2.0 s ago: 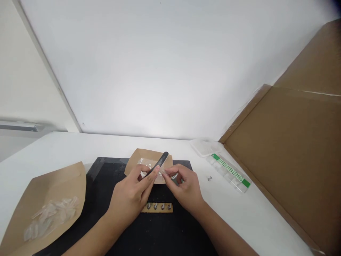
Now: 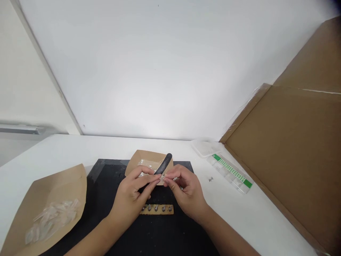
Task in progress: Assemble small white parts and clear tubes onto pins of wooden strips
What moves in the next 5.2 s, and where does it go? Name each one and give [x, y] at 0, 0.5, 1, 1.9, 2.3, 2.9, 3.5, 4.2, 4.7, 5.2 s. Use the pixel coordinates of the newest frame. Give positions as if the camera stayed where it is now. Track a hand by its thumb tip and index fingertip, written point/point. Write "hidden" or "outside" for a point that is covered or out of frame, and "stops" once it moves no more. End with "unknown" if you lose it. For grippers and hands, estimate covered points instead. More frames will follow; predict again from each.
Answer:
clear plastic nail tip: [163, 178] [162, 177] [164, 174] [161, 170] [160, 168] [160, 171] [161, 167] [158, 171] stops
left hand: [156, 181]/[161, 176] [160, 181]/[159, 176] [160, 182]/[161, 176] [152, 183]/[157, 173] [151, 179]/[156, 181] [153, 182]/[158, 178] [152, 180]/[156, 175] [150, 179]/[156, 172] [152, 178]/[159, 173] [151, 178]/[157, 171]
right hand: [165, 178]/[166, 181] [169, 175]/[166, 180] [168, 172]/[167, 176] [167, 171]/[164, 175] [163, 167]/[164, 174] [164, 169]/[164, 175] [164, 168]/[164, 173] [161, 168]/[161, 174] [161, 166]/[161, 173] [160, 165]/[161, 172]

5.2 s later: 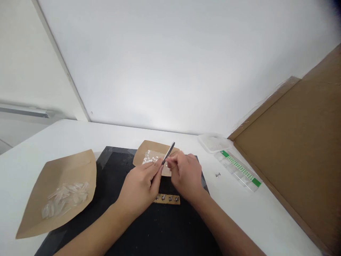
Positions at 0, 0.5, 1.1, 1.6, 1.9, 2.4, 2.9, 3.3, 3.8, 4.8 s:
black nail file: [164, 160] [144, 148] [123, 161] [103, 173] stops
clear plastic nail tip: [166, 161] [168, 164] [164, 177] [167, 187] [164, 190] [162, 191] [160, 196] [156, 192] [152, 190] [149, 194]
left hand: [161, 169]/[166, 162] [141, 154]/[143, 147] [111, 159]/[110, 169] [160, 185]/[163, 183] [163, 189]/[161, 192] [163, 188]/[157, 175] [162, 195]/[156, 175] [150, 173]/[146, 176] [148, 173]/[144, 177] [149, 174]/[142, 184]
right hand: [170, 157]/[171, 163] [172, 160]/[172, 165] [169, 180]/[166, 181] [170, 186]/[172, 189] [164, 190]/[171, 199] [157, 197]/[164, 197] [154, 211]/[160, 190] [151, 204]/[159, 192] [144, 192]/[154, 186] [142, 202]/[152, 191]

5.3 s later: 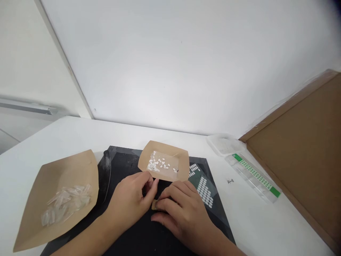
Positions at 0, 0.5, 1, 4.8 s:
right hand: [152, 216]/[159, 208] [153, 206]/[163, 214] [157, 204]/[164, 214] [80, 186]/[61, 193]

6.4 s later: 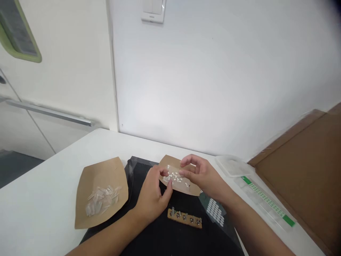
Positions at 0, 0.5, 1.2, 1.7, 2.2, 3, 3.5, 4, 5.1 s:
black nail file: [129, 178] [129, 178] [129, 178] [132, 166] [136, 171] [142, 179] [171, 158] [187, 172] [186, 181]
clear plastic nail tip: [177, 171] [189, 193] [183, 189] [191, 182] [194, 183] [192, 184] [205, 174] [207, 175] [195, 174]
left hand: [169, 181]/[168, 174] [185, 197]/[191, 196] [180, 190]/[184, 186] [136, 178]/[137, 173] unknown
right hand: [179, 171]/[181, 165] [189, 191]/[192, 186] [187, 191]/[187, 191] [196, 183]/[192, 180] [198, 186]/[193, 183] [196, 187]/[192, 184] [208, 176]/[205, 179] [210, 177]/[207, 181] [198, 174]/[198, 180]

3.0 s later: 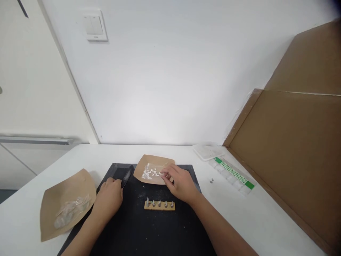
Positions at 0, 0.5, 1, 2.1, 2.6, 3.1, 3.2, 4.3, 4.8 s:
black nail file: [124, 181] [142, 156] [157, 165] [157, 173] stops
clear plastic nail tip: [161, 174] [171, 163] [170, 163] [165, 164] [161, 167] [161, 165] [158, 172] [162, 163] [161, 163]
left hand: [119, 187]/[121, 188] [137, 162]/[139, 159] [152, 171]/[155, 170] [157, 174]/[160, 181] [155, 173]/[157, 181] stops
right hand: [164, 176]/[162, 174] [173, 164]/[172, 167] [172, 164]/[171, 168] [167, 164]/[167, 169] [162, 166]/[163, 170] [162, 167]/[164, 172] [161, 169]/[163, 174] [163, 166]/[164, 172] [162, 166]/[164, 173]

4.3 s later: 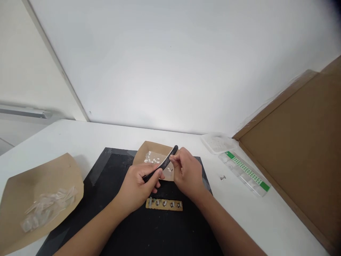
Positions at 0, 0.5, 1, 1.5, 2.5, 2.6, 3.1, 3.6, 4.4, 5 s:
clear plastic nail tip: [170, 158] [171, 158] [170, 160] [168, 158] [168, 158] [166, 164] [166, 164] [165, 166] [169, 161] [170, 167]
left hand: [162, 171]/[164, 181] [163, 172]/[164, 181] [162, 172]/[163, 180] [162, 171]/[162, 180] [162, 171]/[163, 181] [162, 171]/[164, 181] [161, 171]/[162, 181] [161, 171]/[162, 180] [162, 170]/[162, 181] [162, 172]/[166, 172]

